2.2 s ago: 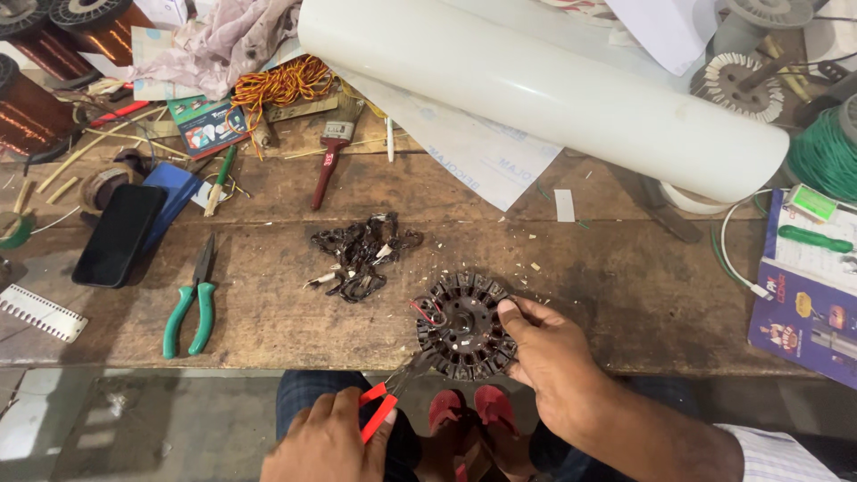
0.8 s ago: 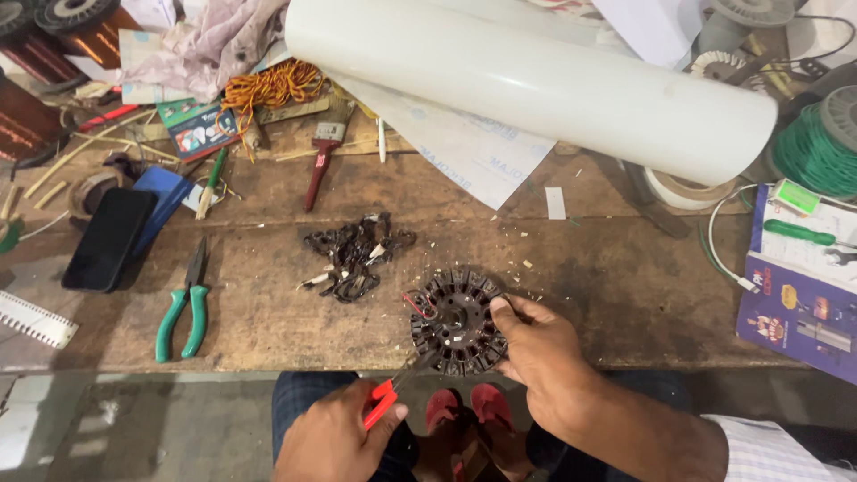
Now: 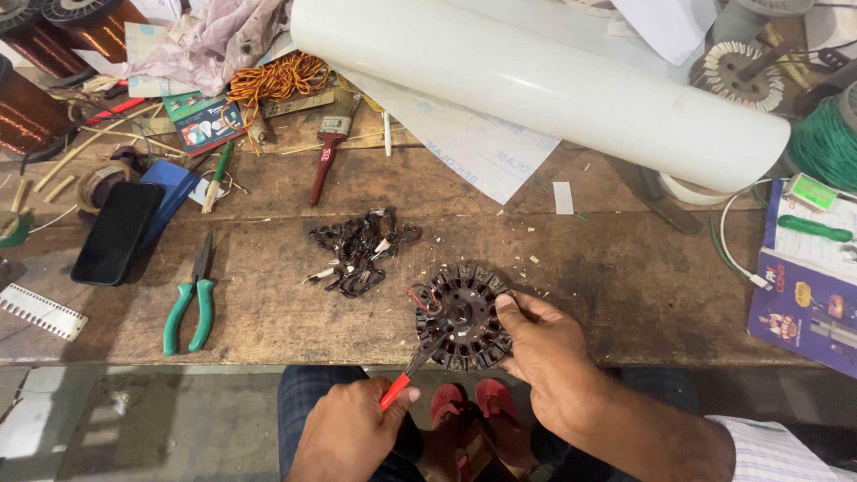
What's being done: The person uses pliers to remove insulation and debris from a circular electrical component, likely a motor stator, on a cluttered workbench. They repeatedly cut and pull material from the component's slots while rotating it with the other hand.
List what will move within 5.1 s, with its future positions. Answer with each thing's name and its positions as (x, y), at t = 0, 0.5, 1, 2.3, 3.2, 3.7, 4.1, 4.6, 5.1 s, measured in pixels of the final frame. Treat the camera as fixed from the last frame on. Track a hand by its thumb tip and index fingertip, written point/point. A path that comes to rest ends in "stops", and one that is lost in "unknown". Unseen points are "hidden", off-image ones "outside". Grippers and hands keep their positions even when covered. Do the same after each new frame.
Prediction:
red-handled cutting pliers: (403, 380) (384, 393) (404, 381) (402, 391) (397, 391) (391, 388) (384, 395) (396, 383) (360, 410)
left hand: (411, 394)/(386, 411) (392, 410)/(361, 403) (407, 401)/(375, 396) (413, 397)/(396, 419) (403, 407)/(375, 399) (401, 403)/(372, 413) (390, 413)/(364, 397) (404, 400)/(374, 394) (378, 416)/(357, 419)
right hand: (502, 302)/(494, 302) (499, 307)/(486, 310) (501, 316)/(485, 321) (497, 318)/(478, 321) (497, 295)/(482, 303) (498, 299)/(486, 306) (496, 302)/(485, 305) (497, 300)/(482, 303) (493, 297)/(487, 308)

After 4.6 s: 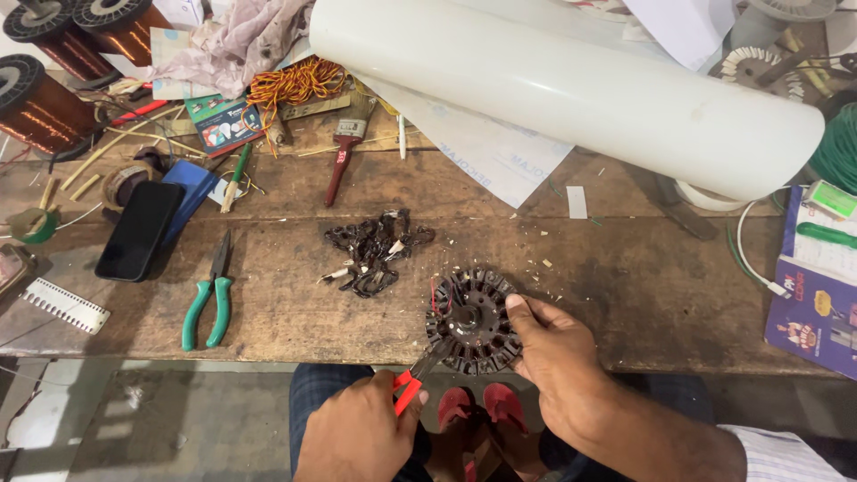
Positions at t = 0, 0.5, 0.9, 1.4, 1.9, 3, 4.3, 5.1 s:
red-handled cutting pliers: (411, 382) (376, 407) (280, 243) stops
green-handled long-nose pliers: (212, 292) (212, 292) (212, 292) (206, 304) (378, 414) (407, 381) (426, 404) (413, 430)
left hand: (420, 398)/(389, 392) (393, 414)/(372, 416) (302, 253)/(252, 241) (233, 320)/(182, 295) (364, 439)/(368, 411) (387, 430)/(403, 396) (420, 426)/(409, 411) (408, 449)/(400, 416)
right hand: (513, 301)/(497, 304) (510, 299)/(502, 310) (512, 298)/(502, 310) (512, 297)/(499, 313) (520, 292)/(514, 304) (526, 286)/(521, 295) (530, 308)/(513, 317) (529, 292)/(516, 298)

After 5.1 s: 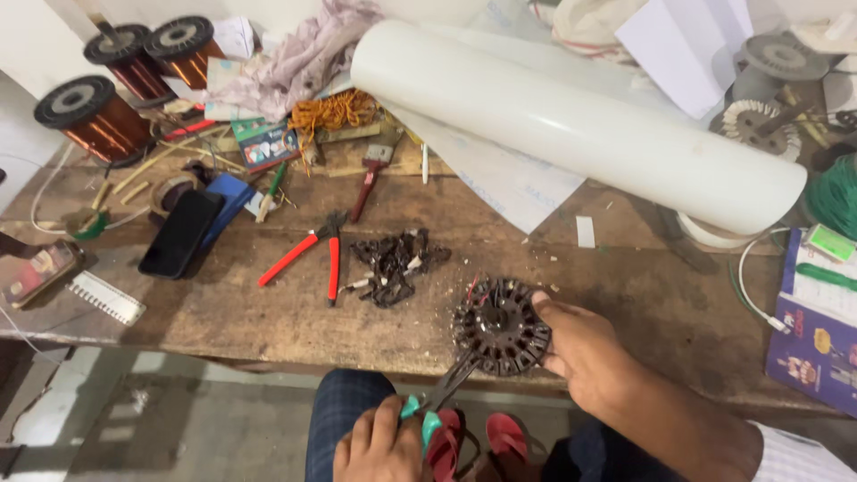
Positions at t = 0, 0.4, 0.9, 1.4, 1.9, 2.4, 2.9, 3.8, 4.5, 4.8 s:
green-handled long-nose pliers: (427, 408) (431, 398) (440, 384) (429, 385) (450, 390) (430, 392) (433, 389) (433, 397) stops
left hand: (418, 433)/(413, 402) (417, 439)/(414, 408) (437, 443)/(429, 390) (418, 422)/(426, 398) (437, 428)/(435, 404) (419, 437)/(429, 405) (426, 422)/(418, 396) (422, 426)/(415, 392) (418, 439)/(430, 425) (422, 440)/(419, 405)
right hand: (540, 297)/(527, 304) (544, 307)/(531, 316) (543, 306)/(536, 313) (546, 312)/(530, 320) (541, 319)/(526, 328) (546, 297)/(537, 310) (543, 312)/(532, 321) (542, 319)/(531, 327) (545, 302)/(537, 313) (547, 309)/(531, 317)

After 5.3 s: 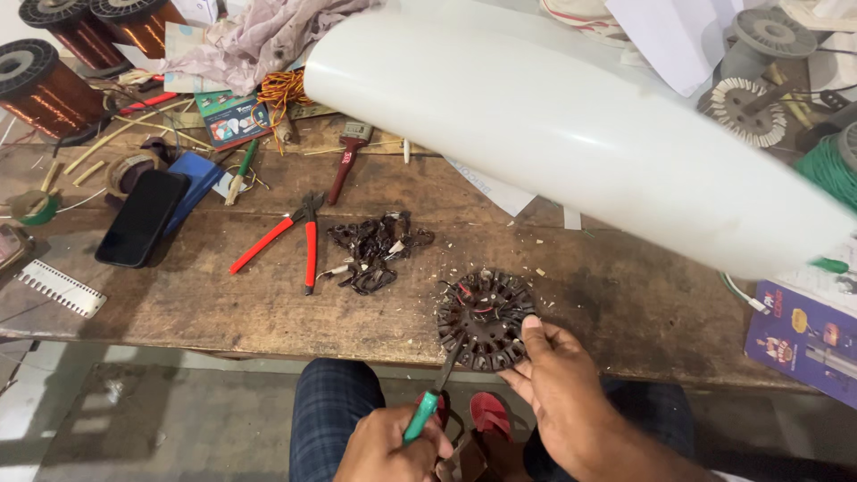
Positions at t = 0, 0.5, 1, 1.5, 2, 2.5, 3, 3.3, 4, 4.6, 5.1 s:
round dark motor stator: (487, 320) (489, 331) (489, 331) (489, 331) (490, 338) (492, 332) (496, 328) (496, 324) (488, 317) (520, 310) (511, 310)
green-handled long-nose pliers: (431, 398) (414, 413) (433, 398) (383, 399) (311, 360) (232, 316) (232, 316) (232, 316) (232, 316) (232, 317) (340, 382)
large white plastic sheet: (569, 127) (569, 127) (569, 127) (569, 127) (569, 127) (590, 73) outside outside (201, 53) (166, 115) (166, 115)
left hand: (418, 449)/(433, 452) (410, 454)/(403, 416) (431, 430)/(419, 410) (381, 440)/(396, 408) (291, 300)/(267, 239) (344, 93)/(338, 89) (235, 138)/(226, 125) (190, 185)/(187, 172) (167, 164)/(165, 132) (243, 346)/(199, 302) (332, 395)/(331, 396)
right hand: (533, 319)/(518, 332) (523, 295)/(511, 301) (527, 309)/(531, 306) (527, 306)/(512, 312) (532, 315)/(530, 315) (533, 312)/(525, 319) (540, 307)/(533, 320) (541, 305)/(530, 315) (532, 304)/(522, 312) (562, 294)/(539, 310) (556, 303)/(539, 310)

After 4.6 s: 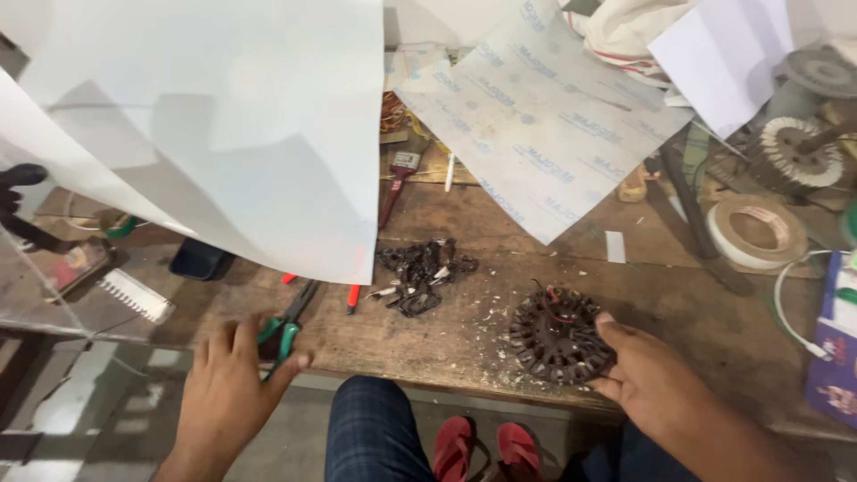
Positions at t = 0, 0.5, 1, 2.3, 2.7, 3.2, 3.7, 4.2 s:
green-handled long-nose pliers: (284, 329) (380, 397) (477, 401) (494, 407) (470, 402) (497, 413) (470, 423) (498, 409)
left hand: (292, 357)/(254, 314) (372, 410)/(370, 411) (467, 443)/(459, 401) (486, 457)/(481, 426) (458, 457)/(466, 417) (492, 466)/(487, 431) (476, 451)/(463, 424) (491, 451)/(487, 424)
right hand: (606, 321)/(581, 336) (601, 330)/(581, 336) (598, 349)/(573, 349) (602, 350)/(585, 356) (603, 326)/(591, 337) (603, 340)/(586, 343) (603, 329)/(582, 339) (599, 343)/(575, 350)

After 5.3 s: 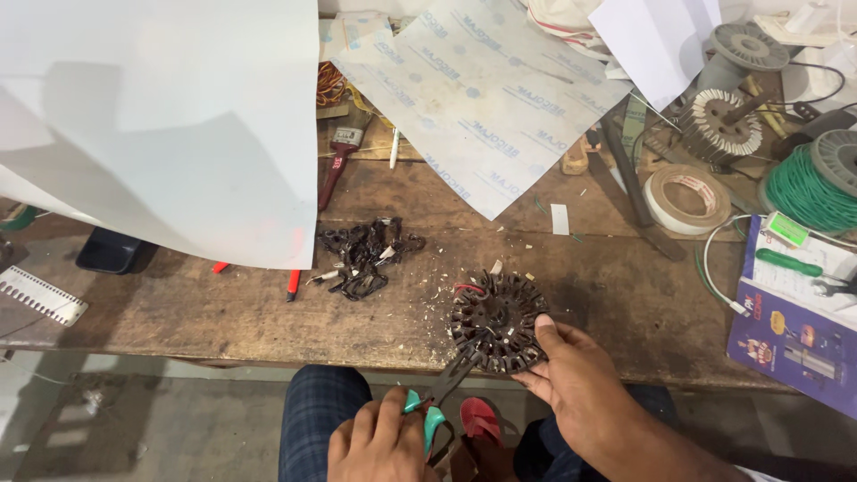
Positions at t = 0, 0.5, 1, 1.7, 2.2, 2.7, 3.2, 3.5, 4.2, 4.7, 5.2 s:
round dark motor stator: (501, 324) (500, 324) (497, 324) (502, 323) (503, 324) (498, 327) (503, 320) (505, 320) (509, 306) (520, 300) (518, 301)
green-handled long-nose pliers: (428, 404) (430, 406) (437, 399) (432, 416) (454, 407) (431, 418) (451, 399) (424, 420) (422, 272) (451, 352) (469, 396)
left hand: (421, 440)/(409, 417) (419, 457)/(414, 418) (434, 459)/(425, 412) (434, 426)/(420, 417) (445, 459)/(452, 444) (422, 459)/(414, 420) (442, 460)/(455, 449) (425, 440)/(439, 421) (455, 294)/(472, 283) (468, 393)/(479, 372) (452, 443)/(478, 445)
right hand: (544, 321)/(528, 328) (543, 326)/(528, 332) (541, 328)/(529, 333) (547, 309)/(531, 315) (551, 326)/(533, 330) (543, 332)/(518, 336) (543, 336)/(523, 341) (556, 321)/(545, 324) (554, 265)/(534, 280) (543, 249)/(538, 257) (534, 241)/(524, 244)

